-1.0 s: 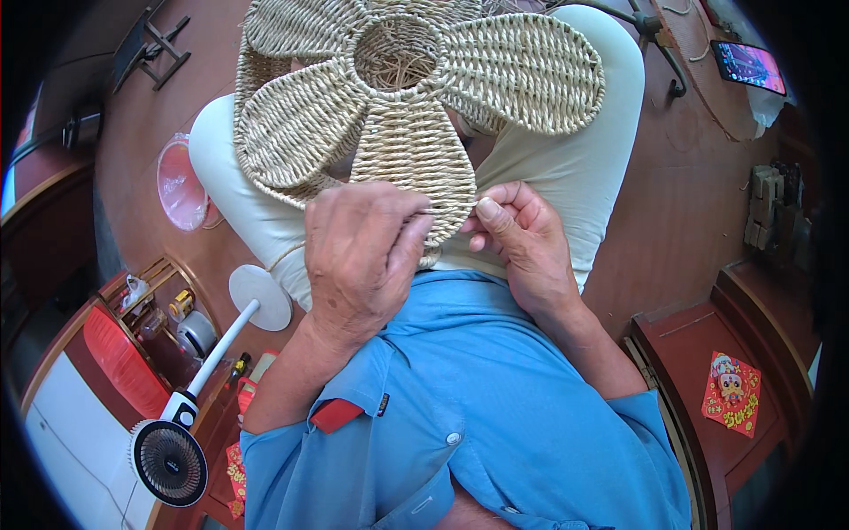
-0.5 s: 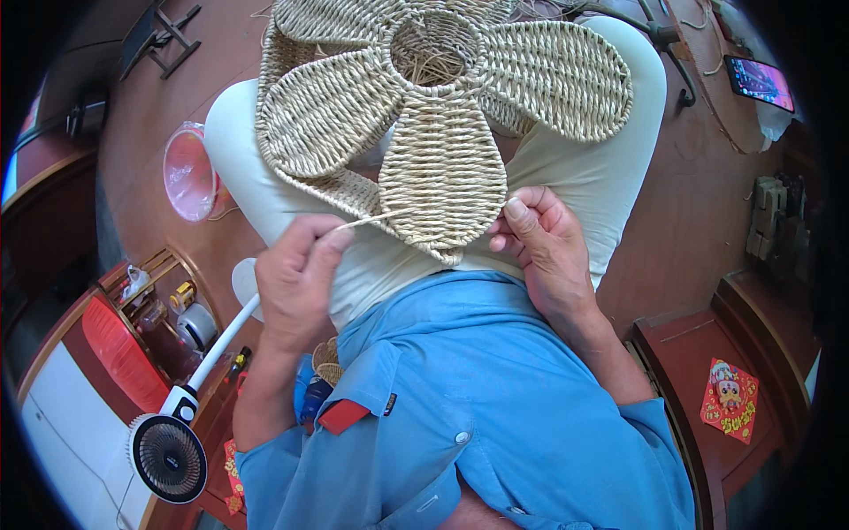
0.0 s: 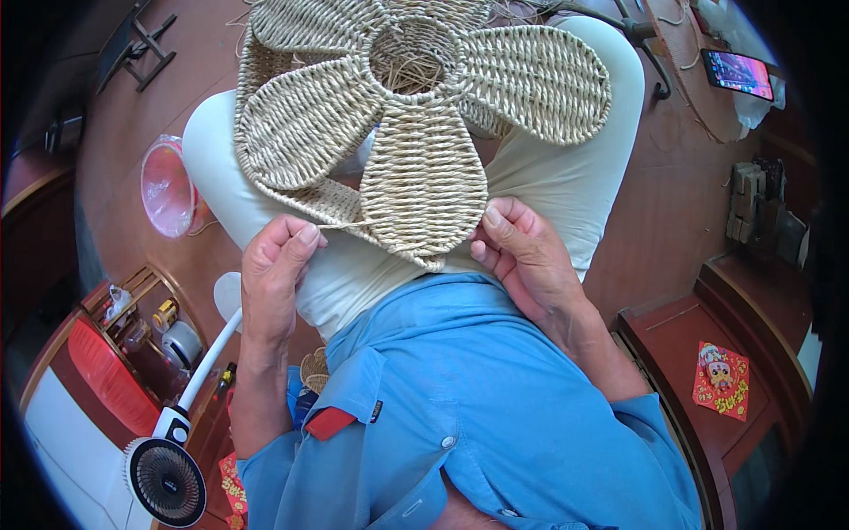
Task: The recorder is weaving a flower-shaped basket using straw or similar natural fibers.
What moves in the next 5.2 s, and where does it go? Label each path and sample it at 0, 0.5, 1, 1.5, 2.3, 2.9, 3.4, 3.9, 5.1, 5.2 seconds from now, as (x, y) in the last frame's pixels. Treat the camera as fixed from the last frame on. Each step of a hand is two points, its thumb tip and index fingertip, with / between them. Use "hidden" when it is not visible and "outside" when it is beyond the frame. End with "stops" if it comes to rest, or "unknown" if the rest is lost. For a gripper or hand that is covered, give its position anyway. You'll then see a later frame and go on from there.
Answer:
flower-shaped woven basket: (409, 95) (408, 88) (407, 90) (409, 90) (409, 92) (410, 96) (404, 94) (394, 81) (405, 95) (404, 97)
straw weaving strand: (332, 227) (325, 222) (327, 225) (292, 234) (297, 230) (300, 234) (307, 232) (311, 230) (291, 253) (289, 256)
left hand: (310, 227)/(318, 246) (305, 222)/(306, 241) (305, 224)/(306, 247) (424, 241)/(435, 217) (444, 237)/(458, 213) (448, 234)/(450, 214) (437, 232)/(442, 215) (429, 223)/(437, 211) (418, 196)/(419, 186) (415, 205)/(418, 194)
right hand: (491, 208)/(481, 211) (486, 208)/(476, 209) (489, 205)/(470, 204) (491, 209)/(469, 207) (486, 212)/(468, 212) (479, 214)/(464, 212) (466, 220)/(454, 216) (448, 219)/(440, 219) (468, 213)/(455, 208) (467, 213)/(455, 208)

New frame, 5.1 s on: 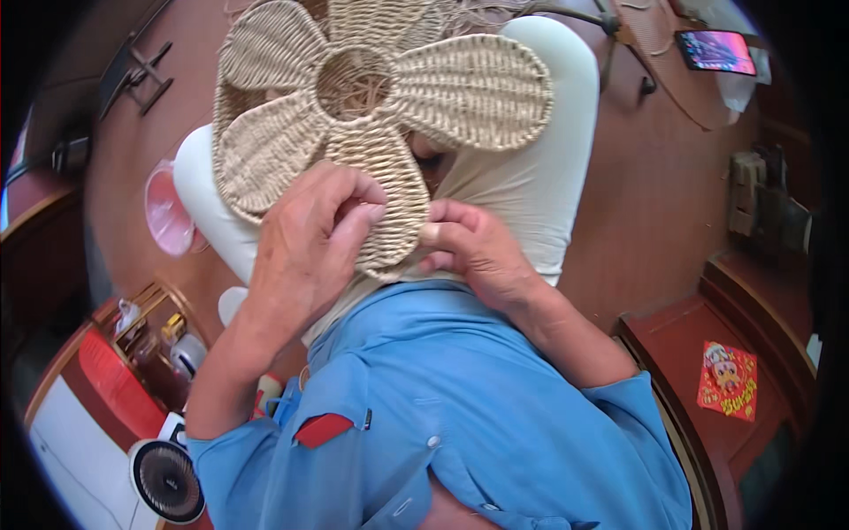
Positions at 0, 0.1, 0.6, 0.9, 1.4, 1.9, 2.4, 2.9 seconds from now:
straw weaving strand: (257, 271) (256, 274) (266, 255) (268, 253) (273, 250) (273, 250) (293, 247) (311, 245)
left hand: (366, 215)/(367, 205) (365, 224)/(366, 213) (386, 241)/(388, 228) (395, 247)/(395, 230) (393, 240)/(388, 233) (391, 235)/(384, 229) (324, 230)/(326, 217) (305, 250)/(294, 239)
right hand: (425, 227)/(415, 223) (422, 227)/(412, 222) (422, 227)/(411, 226) (423, 226)/(410, 227) (409, 233)/(401, 232) (412, 226)/(405, 232) (413, 218)/(418, 229) (381, 239)/(377, 201)

